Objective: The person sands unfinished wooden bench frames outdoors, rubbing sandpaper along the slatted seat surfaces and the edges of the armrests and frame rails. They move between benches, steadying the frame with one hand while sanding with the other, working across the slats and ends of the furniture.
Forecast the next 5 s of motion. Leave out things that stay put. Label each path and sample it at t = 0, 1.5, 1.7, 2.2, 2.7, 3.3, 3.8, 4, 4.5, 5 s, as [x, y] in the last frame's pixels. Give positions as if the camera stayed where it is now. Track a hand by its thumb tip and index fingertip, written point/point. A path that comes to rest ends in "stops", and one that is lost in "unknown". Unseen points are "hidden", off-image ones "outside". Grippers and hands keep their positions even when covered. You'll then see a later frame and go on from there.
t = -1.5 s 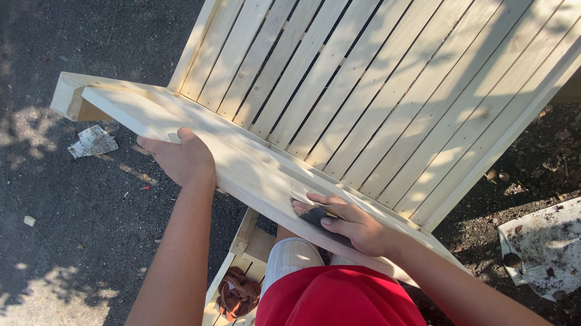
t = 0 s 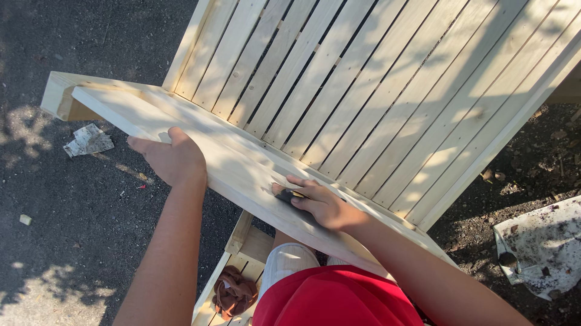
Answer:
folded black sandpaper: [292, 199] [251, 170] [310, 214] [227, 158] [353, 211] [379, 225] [183, 124] [294, 174] [140, 102] [121, 96]
left hand: [175, 132]/[123, 142] [172, 129]/[123, 139] [174, 132]/[126, 141] [167, 128]/[127, 140] [177, 130]/[135, 141] [99, 132]/[81, 129] [94, 74]/[97, 70] [102, 83]/[114, 84] [95, 87]/[103, 80] [89, 80]/[96, 76]
right hand: [296, 201]/[285, 194] [252, 182]/[243, 164] [316, 229]/[297, 205] [236, 169]/[227, 155] [349, 212]/[342, 224] [372, 228]/[365, 248] [173, 134]/[189, 139] [283, 176]/[280, 191] [127, 102]/[138, 114] [103, 95]/[114, 95]

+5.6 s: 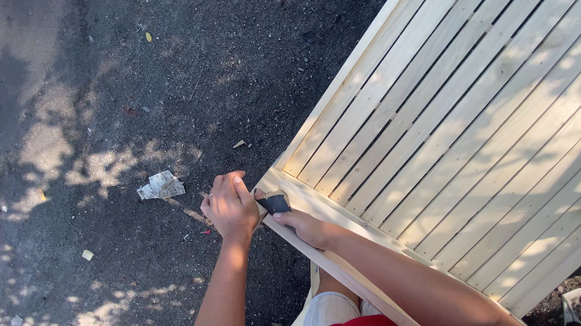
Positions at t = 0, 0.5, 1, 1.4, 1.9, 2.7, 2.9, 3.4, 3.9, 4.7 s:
folded black sandpaper: [275, 204] [265, 198] [278, 181] [299, 187] [302, 137] outside outside outside outside outside
left hand: [236, 179]/[242, 175] [236, 178]/[242, 176] [251, 170]/[253, 164] [259, 151]/[263, 143] [262, 78]/[269, 40] outside outside outside outside outside
right hand: [271, 214]/[260, 218] [261, 207]/[252, 199] [276, 190]/[271, 194] [280, 182]/[293, 176] [291, 142]/[308, 126] outside outside outside outside unknown

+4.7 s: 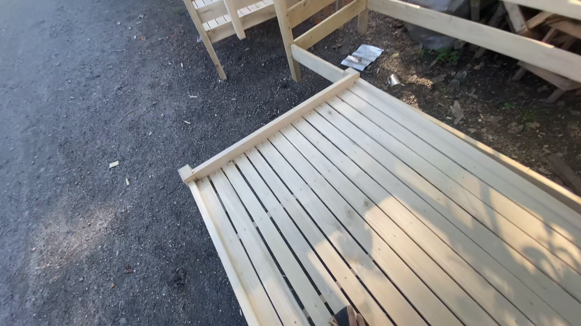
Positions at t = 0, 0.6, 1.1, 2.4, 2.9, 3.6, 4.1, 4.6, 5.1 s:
folded black sandpaper: outside [351, 318] [348, 316] hidden [268, 263] [315, 267] outside [319, 255] outside
left hand: [367, 306]/[361, 286] [320, 325]/[311, 299] outside outside outside outside outside stops

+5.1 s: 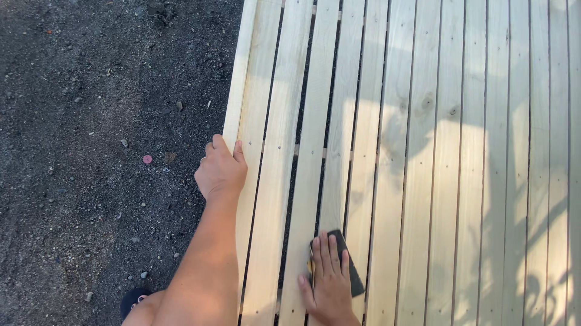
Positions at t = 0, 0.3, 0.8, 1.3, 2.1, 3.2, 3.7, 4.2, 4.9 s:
folded black sandpaper: [337, 264] [344, 197] [316, 183] [365, 154] [360, 294] [364, 289] [376, 115] [383, 278] [385, 211]
left hand: [239, 143]/[221, 148] [238, 146]/[221, 151] [238, 143]/[220, 147] [237, 146]/[220, 150] [297, 185]/[286, 156] [304, 191]/[293, 162] stops
right hand: [300, 269]/[318, 232] [307, 206]/[326, 171] [285, 197]/[300, 161] [332, 157]/[353, 128] [327, 293]/[345, 268] [324, 289]/[349, 257] [346, 113]/[373, 86] [347, 284]/[369, 249] [351, 215]/[373, 184]

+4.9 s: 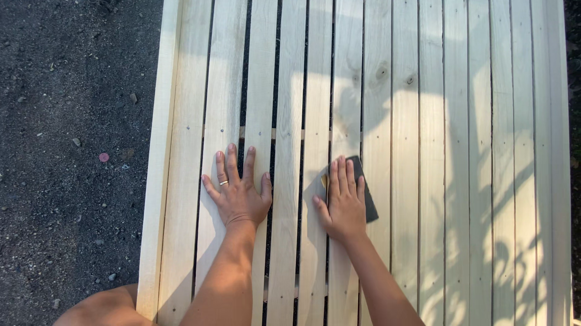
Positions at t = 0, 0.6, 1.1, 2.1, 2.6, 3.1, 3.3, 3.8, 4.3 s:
folded black sandpaper: [350, 190] [352, 113] [340, 269] [344, 231] [337, 114] [329, 171] [327, 237] [301, 152] [310, 120]
left hand: [265, 179]/[251, 147] [266, 181]/[252, 150] [264, 176]/[251, 145] [265, 176]/[251, 146] [266, 179]/[252, 149] [266, 176]/[251, 145] [266, 174]/[249, 144] [320, 188]/[305, 159] [314, 144]/[312, 137]
right hand: [317, 198]/[337, 164] [317, 115]/[343, 83] [304, 277]/[325, 238] [310, 238]/[335, 203] [302, 120]/[330, 86] [294, 175]/[319, 141] [297, 239]/[311, 206] [357, 147]/[318, 137] [329, 146]/[347, 121]

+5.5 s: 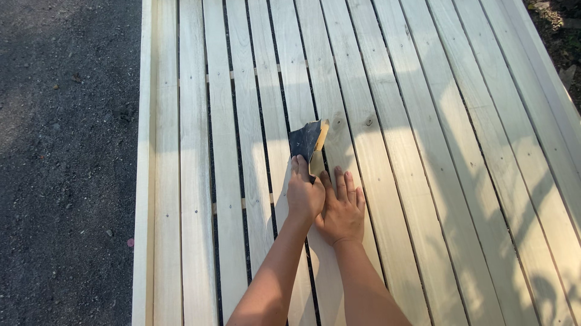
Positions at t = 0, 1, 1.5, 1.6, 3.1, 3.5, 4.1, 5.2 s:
folded black sandpaper: [308, 145] [313, 169] [309, 149] [309, 149] [255, 168] [284, 164] [280, 259] [288, 235]
left hand: [313, 183]/[298, 163] [313, 191]/[302, 171] [314, 189]/[301, 168] [314, 189]/[301, 167] [256, 209]/[243, 166] [299, 185]/[277, 159] [282, 288]/[278, 254] [180, 208]/[176, 221]
right hand: [313, 204]/[325, 172] [315, 204]/[326, 172] [315, 205]/[326, 175] [315, 204]/[326, 174] [314, 201]/[326, 171] [315, 205]/[327, 173] [317, 197]/[331, 169] [281, 233]/[302, 207]

